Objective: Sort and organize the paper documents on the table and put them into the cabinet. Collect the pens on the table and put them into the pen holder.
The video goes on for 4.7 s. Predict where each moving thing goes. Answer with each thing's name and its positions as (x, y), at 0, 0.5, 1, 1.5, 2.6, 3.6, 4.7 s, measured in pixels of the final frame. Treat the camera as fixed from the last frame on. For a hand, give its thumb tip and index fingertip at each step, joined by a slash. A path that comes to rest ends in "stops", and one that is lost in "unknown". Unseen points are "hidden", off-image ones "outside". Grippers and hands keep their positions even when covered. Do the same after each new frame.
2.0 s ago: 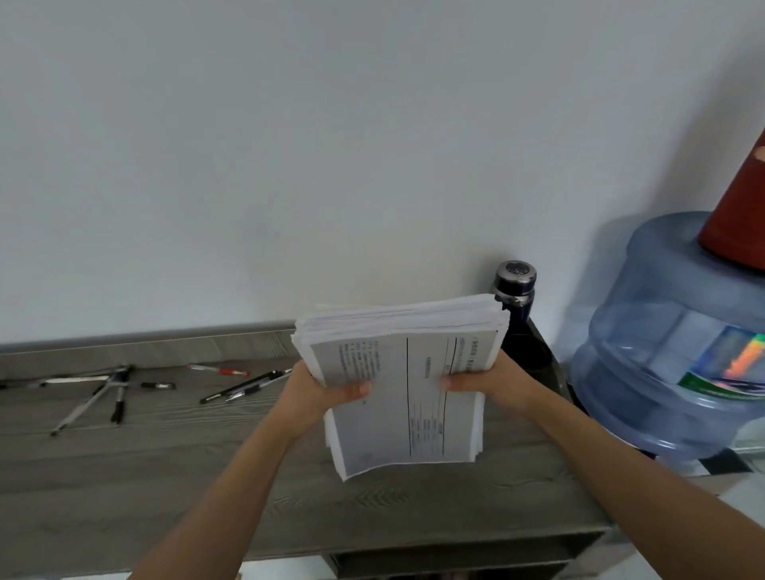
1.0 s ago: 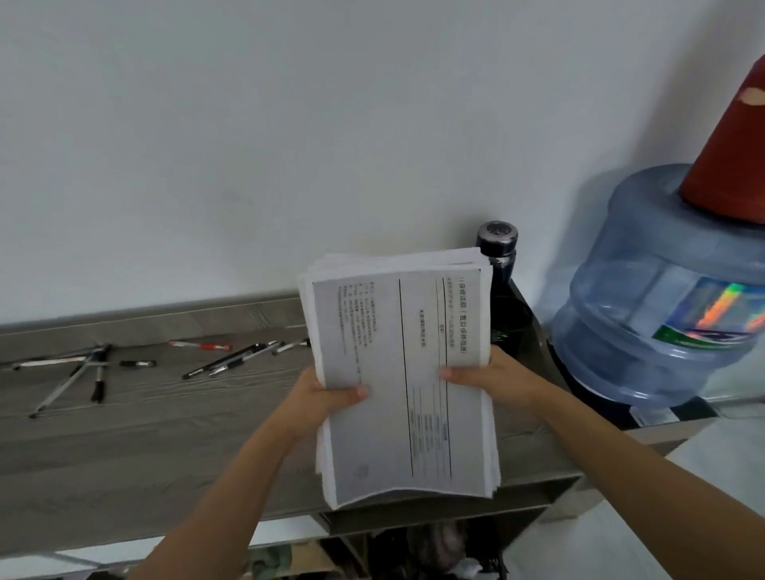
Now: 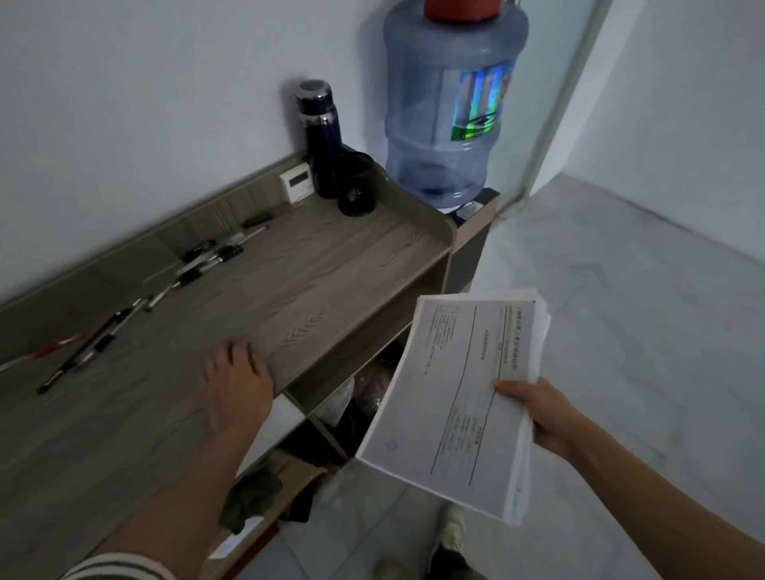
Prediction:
stack of printed papers: (458, 401) (375, 350) (365, 350) (360, 341) (350, 336) hidden hidden
left hand: (252, 360)/(240, 351) (255, 358)/(246, 351) (253, 361)/(243, 352) (252, 359)/(242, 350) outside outside outside
right hand: (493, 387)/(490, 373) (375, 340)/(381, 346) (372, 353)/(378, 357) (363, 341)/(368, 341) (100, 432)/(109, 427) outside outside

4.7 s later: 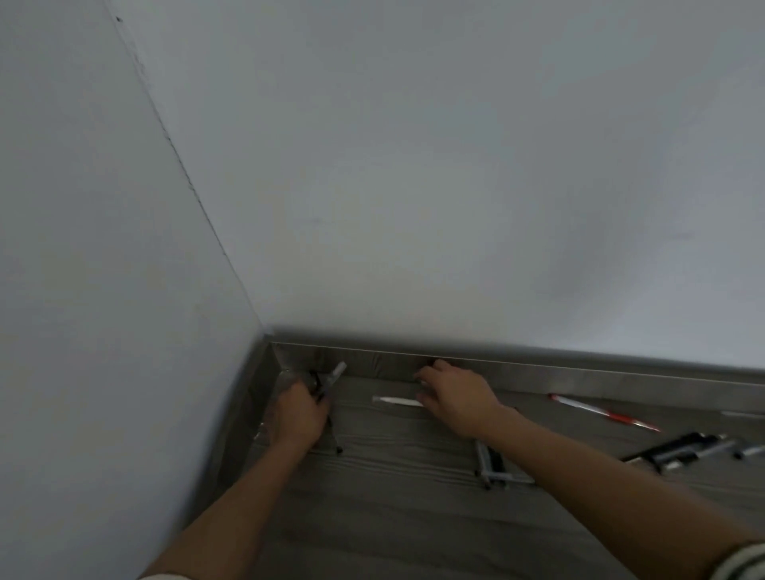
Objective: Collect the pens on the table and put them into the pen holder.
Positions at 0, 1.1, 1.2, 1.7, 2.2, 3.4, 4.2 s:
bunch of black and clear pens: (325, 385) (444, 398) (454, 404) (474, 408) (523, 418) outside outside
bunch of white and clear pens: (412, 403) (536, 500) (555, 506) (706, 499) outside outside outside
left hand: (328, 397)/(310, 397) (469, 424)/(447, 429) (480, 433)/(460, 435) (503, 438)/(485, 443) (535, 448)/(540, 451) outside outside
right hand: (417, 393)/(415, 372) (539, 522)/(542, 507) (560, 530)/(564, 518) (668, 477)/(698, 498) (742, 500)/outside outside outside

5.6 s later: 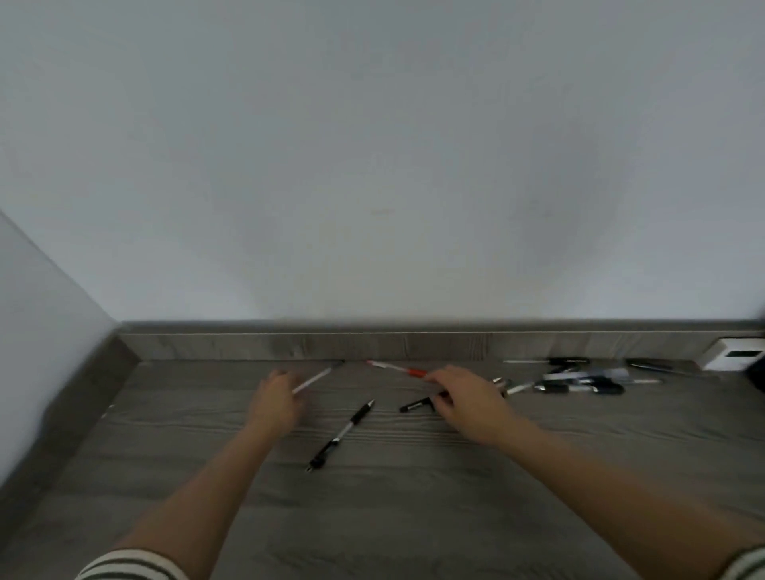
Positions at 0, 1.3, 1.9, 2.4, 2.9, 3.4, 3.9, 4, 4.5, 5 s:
bunch of black-grip pens: (341, 435) (341, 430) (415, 366) (416, 377) (403, 376) (606, 335) (753, 332) outside outside outside
bunch of red and black pens: (430, 385) (449, 390) (544, 388) (509, 414) (525, 370) outside outside outside outside outside
left hand: (297, 400)/(300, 389) (352, 425)/(338, 433) (420, 380)/(420, 387) (418, 400)/(418, 400) (430, 392)/(416, 394) (657, 335)/(638, 378) outside outside outside outside
right hand: (433, 396)/(424, 378) (447, 394)/(441, 387) (539, 392)/(544, 391) (511, 419)/(497, 401) (518, 372)/(519, 367) outside outside outside outside outside

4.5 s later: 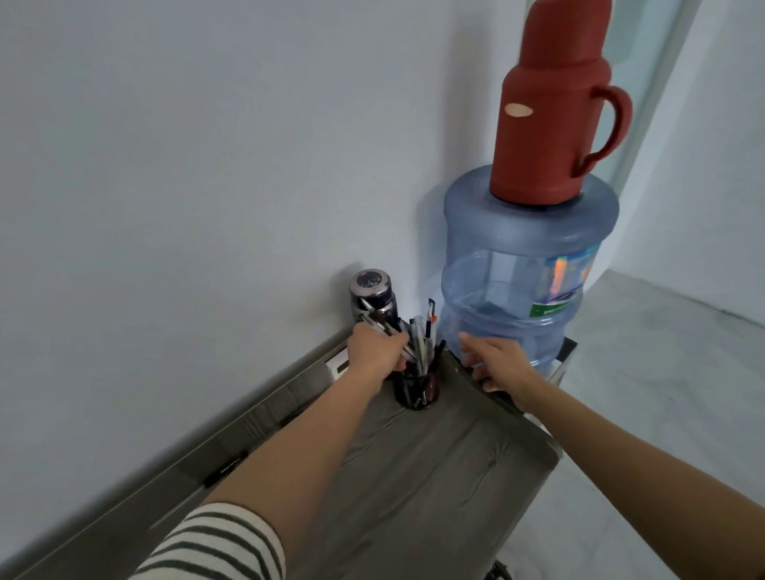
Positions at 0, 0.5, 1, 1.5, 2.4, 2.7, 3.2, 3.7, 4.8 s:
bunch of black-grip pens: (392, 337) (407, 355) (407, 355) hidden hidden hidden hidden hidden hidden
bunch of black and translucent pens: (239, 471) (239, 471) (239, 471) (239, 471) (189, 492) (230, 469) (202, 488) (186, 499) (270, 447)
bunch of black capped pens: (238, 504) (238, 504) (238, 504) (243, 521) (315, 415) (322, 426) (314, 423) (277, 465) (421, 334)
left hand: (409, 338)/(399, 341) (387, 330)/(379, 336) (235, 475)/(229, 475) (194, 558)/(171, 569) (179, 500)/(178, 534) (210, 492)/(212, 494) (195, 521)/(196, 511) (157, 528)/(171, 507) (279, 428)/(272, 460)
right hand: (461, 337)/(461, 355) (452, 374)/(448, 371) (363, 447)/(369, 458) (263, 511)/(246, 500) (329, 412)/(321, 405) (330, 435)/(339, 436) (309, 442)/(321, 446) (278, 478)/(280, 460) (401, 329)/(422, 351)

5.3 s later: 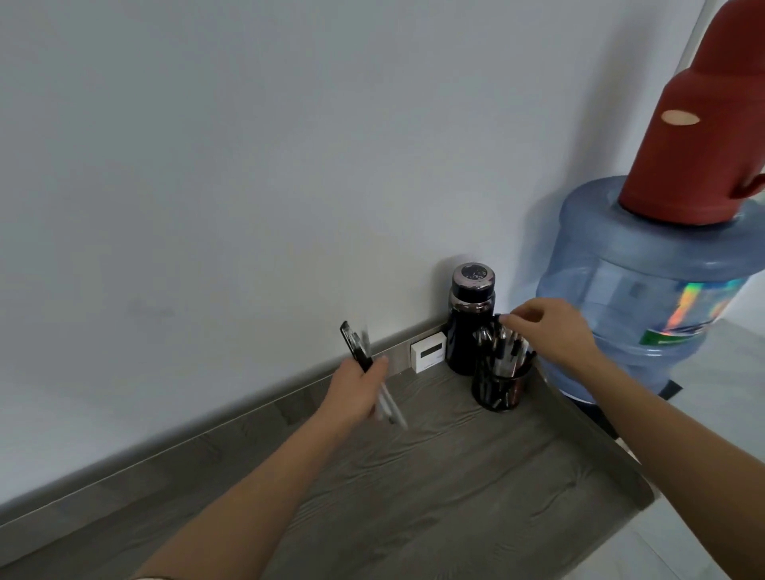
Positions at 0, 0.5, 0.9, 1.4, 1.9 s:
bunch of black and translucent pens: (373, 375) (474, 322) (500, 348) stops
left hand: (385, 357)/(382, 379) (485, 311)/(482, 321) (496, 317)/(486, 326) (493, 328)/(499, 321) (478, 330)/(491, 321)
right hand: (501, 317)/(510, 323) (554, 359)/(555, 375) (540, 362)/(544, 376) (537, 360)/(535, 336) (532, 341)/(527, 326)

